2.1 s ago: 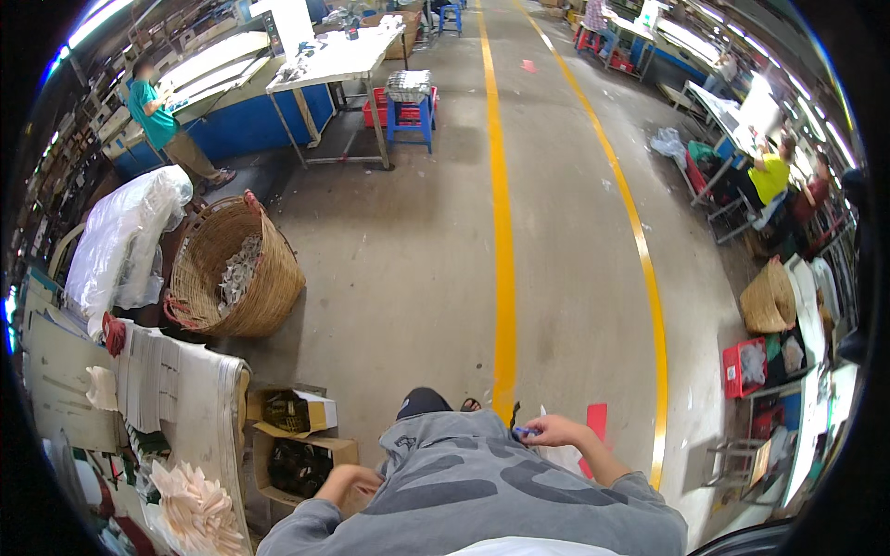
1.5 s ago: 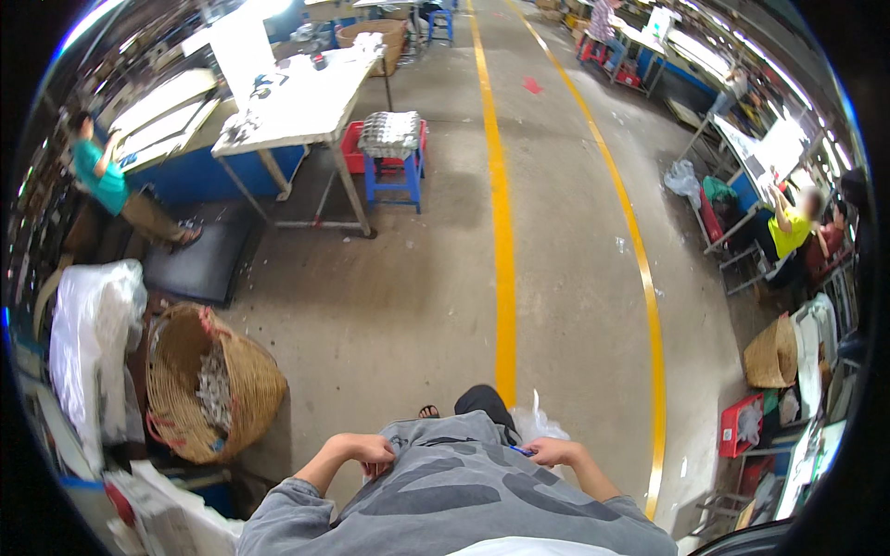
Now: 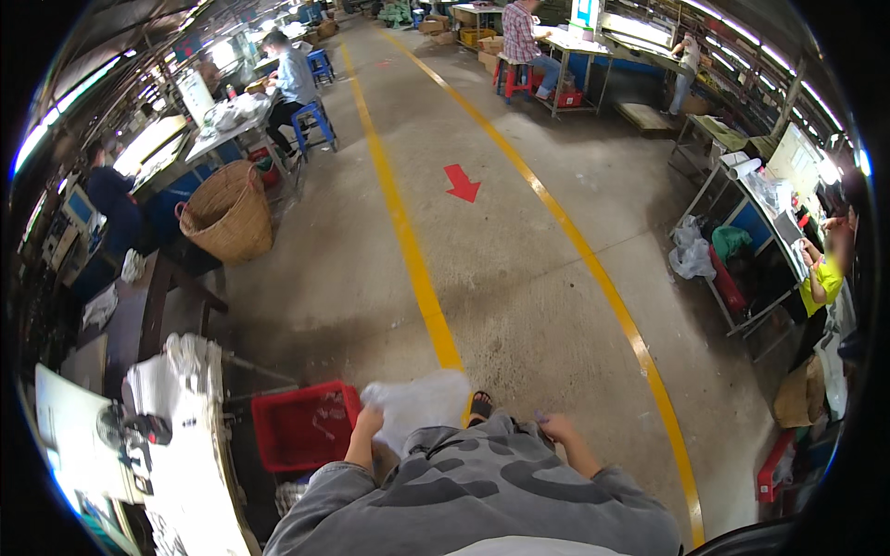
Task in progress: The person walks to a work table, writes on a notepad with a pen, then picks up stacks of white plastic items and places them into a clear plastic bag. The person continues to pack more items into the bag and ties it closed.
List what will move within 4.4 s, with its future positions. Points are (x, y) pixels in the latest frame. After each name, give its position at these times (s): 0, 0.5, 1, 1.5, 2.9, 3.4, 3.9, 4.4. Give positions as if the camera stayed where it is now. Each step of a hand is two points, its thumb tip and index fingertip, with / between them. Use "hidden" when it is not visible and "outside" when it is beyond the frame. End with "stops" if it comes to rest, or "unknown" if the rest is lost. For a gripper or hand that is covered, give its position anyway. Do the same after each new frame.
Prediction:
clear plastic bag: (417, 403) (366, 377) (381, 215) (377, 172) hidden (362, 79) (346, 76) (332, 73)
blue ballpoint pen: (540, 418) hidden hidden hidden (431, 72) (420, 68) (385, 53) (376, 57)
small white card: hidden hidden hidden hidden (428, 75) (402, 63) (384, 55) (375, 59)
left hand: (384, 409)/(381, 410) (391, 370)/(395, 379) (375, 194)/(379, 199) (386, 185)/(390, 191) (377, 101)/(378, 104) (361, 77)/(363, 79) (351, 82)/(351, 85) (324, 74)/(320, 76)
right hand: (536, 427)/(541, 430) (529, 335)/(526, 340) (485, 213)/(488, 217) (480, 167)/(481, 171) (429, 73)/(431, 74) (419, 69)/(421, 69) (385, 54)/(386, 55) (374, 58)/(376, 59)

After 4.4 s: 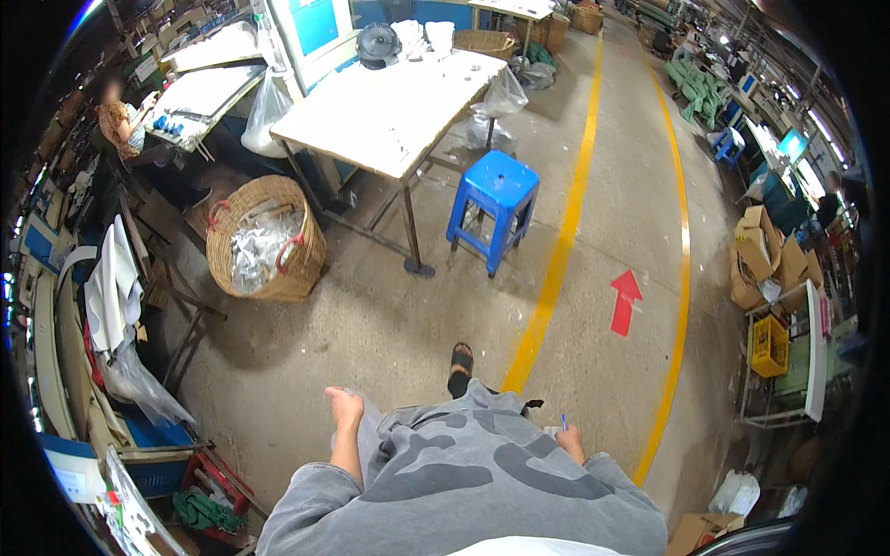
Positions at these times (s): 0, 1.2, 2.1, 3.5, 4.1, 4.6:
clear plastic bag: (369, 431) (335, 190) (329, 172) (336, 194) (340, 190) (344, 205)
blue ballpoint pen: (563, 423) (360, 165) (393, 158) outside (368, 51) (445, 85)
small white card: (551, 432) hidden (392, 165) (364, 186) (361, 185) (345, 198)
long white notepad with rubber band: hidden hidden hidden outside (331, 81) (409, 112)
left hand: (345, 393)/(333, 385) (372, 179)/(375, 176) (400, 169)/(379, 161) (370, 189)/(375, 197) (365, 187)/(370, 194) (352, 201)/(353, 209)
right hand: (551, 429)/(555, 426) (370, 163)/(369, 167) (401, 159)/(402, 154) outside (358, 49)/(350, 56) (437, 88)/(433, 94)

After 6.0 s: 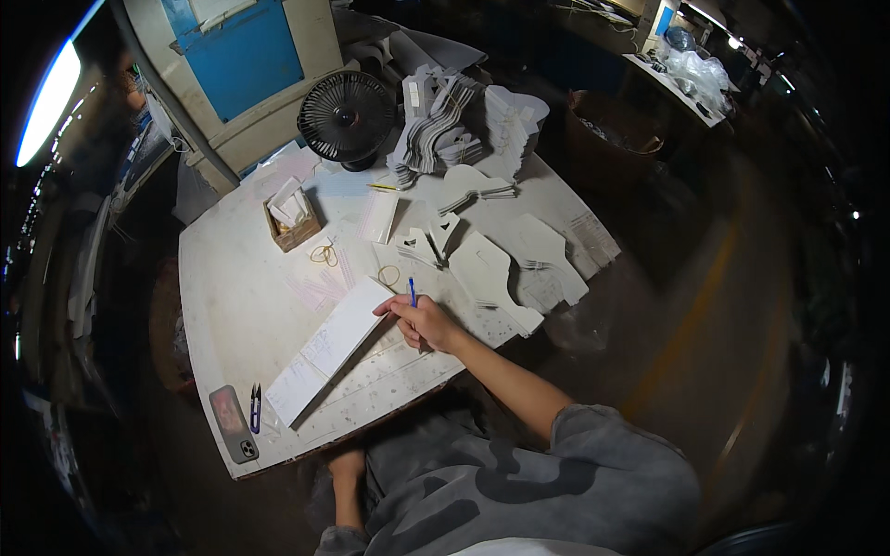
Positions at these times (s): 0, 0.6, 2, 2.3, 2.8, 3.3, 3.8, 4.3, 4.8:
blue ballpoint pen: (414, 304) (420, 302) (408, 320) (381, 322) (381, 337) (384, 338) (383, 336) stops
small white card: hidden (360, 468) (362, 365) (348, 364) stops
long white notepad with rubber band: (328, 352) (328, 353) (307, 374) stops
left hand: (360, 433)/(344, 420) (349, 468)/(349, 469) (381, 385)/(375, 361) stops
right hand: (394, 304)/(380, 315) (397, 296)/(383, 301) (372, 316)/(386, 322) (353, 316)/(363, 330) (346, 324)/(366, 342) (348, 325)/(367, 341) (350, 321)/(366, 337) (351, 318)/(367, 334) (351, 314)/(367, 332)

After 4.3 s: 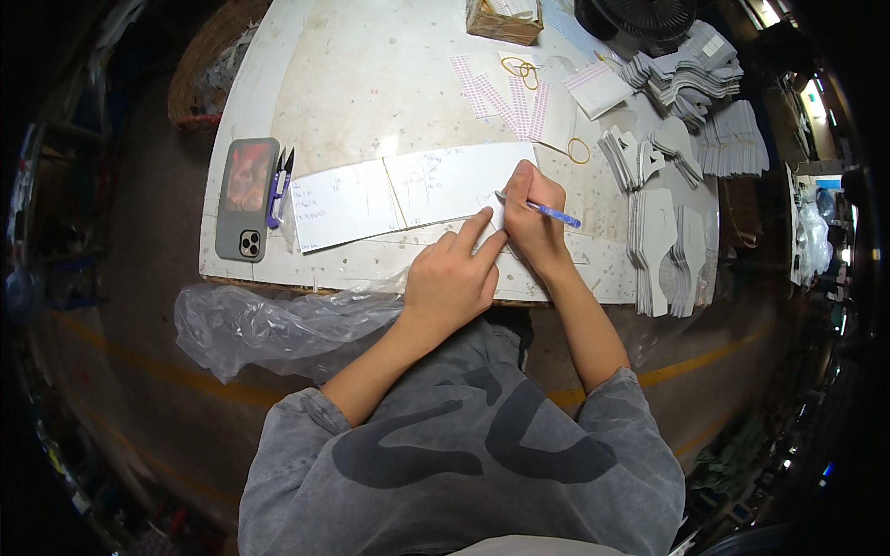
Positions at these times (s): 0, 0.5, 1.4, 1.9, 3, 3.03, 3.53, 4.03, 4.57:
blue ballpoint pen: (540, 208) (541, 205) (545, 200) (553, 196) (550, 215) (549, 215) (552, 213) (551, 224) (545, 221)
right hand: (517, 164)/(511, 193) (522, 160)/(514, 191) (528, 159)/(515, 182) (539, 154)/(521, 181) (521, 173)/(518, 200) (521, 173)/(517, 200) (534, 170)/(520, 198) (530, 179)/(517, 209) (518, 179)/(513, 209)

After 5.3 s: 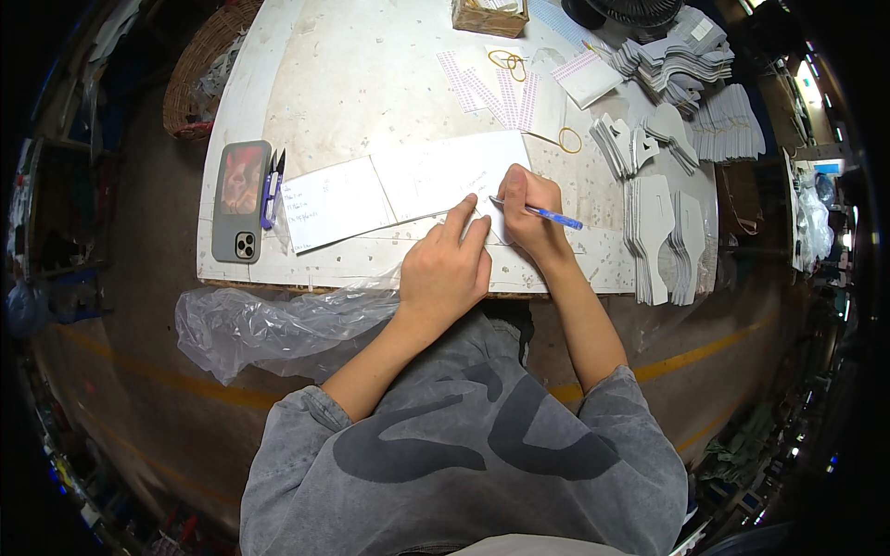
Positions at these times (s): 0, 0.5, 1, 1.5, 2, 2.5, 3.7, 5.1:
blue ballpoint pen: (538, 213) (541, 211) (550, 205) (541, 220) (544, 218) (565, 221) (544, 231) (547, 227)
right hand: (511, 168)/(508, 199) (513, 167)/(510, 197) (528, 161)/(517, 192) (515, 177)/(511, 206) (516, 177)/(515, 204) (545, 176)/(528, 204) (518, 189)/(516, 214) (527, 184)/(521, 211)

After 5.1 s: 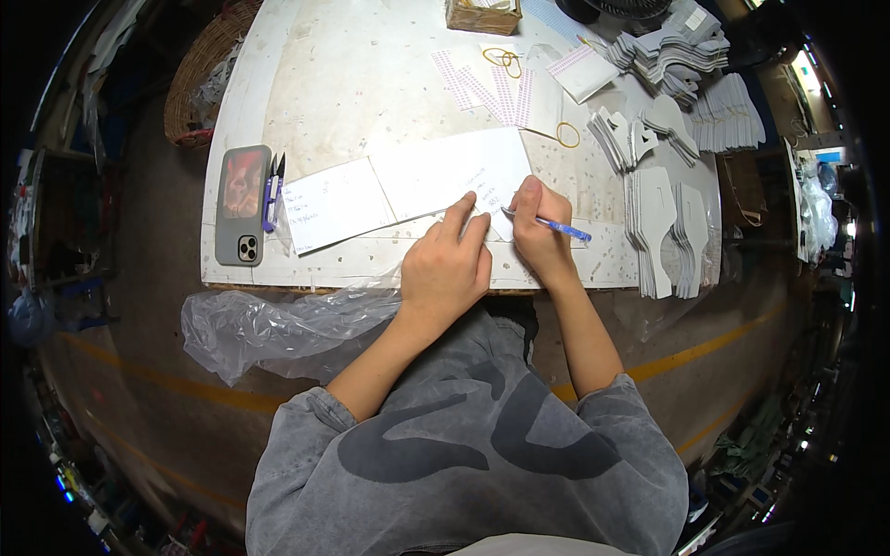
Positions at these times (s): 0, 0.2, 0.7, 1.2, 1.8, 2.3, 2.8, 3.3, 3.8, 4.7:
blue ballpoint pen: (547, 222) (549, 222) (548, 221) (562, 223) (549, 232) (551, 229) (549, 234) (551, 234) (557, 253) (566, 254)
right hand: (525, 180)/(521, 207) (530, 177)/(520, 206) (533, 176)/(521, 203) (542, 178)/(528, 207) (527, 188)/(521, 216) (526, 187)/(520, 215) (522, 191)/(520, 220) (530, 189)/(524, 219) (534, 208)/(525, 239) (546, 210)/(539, 232)

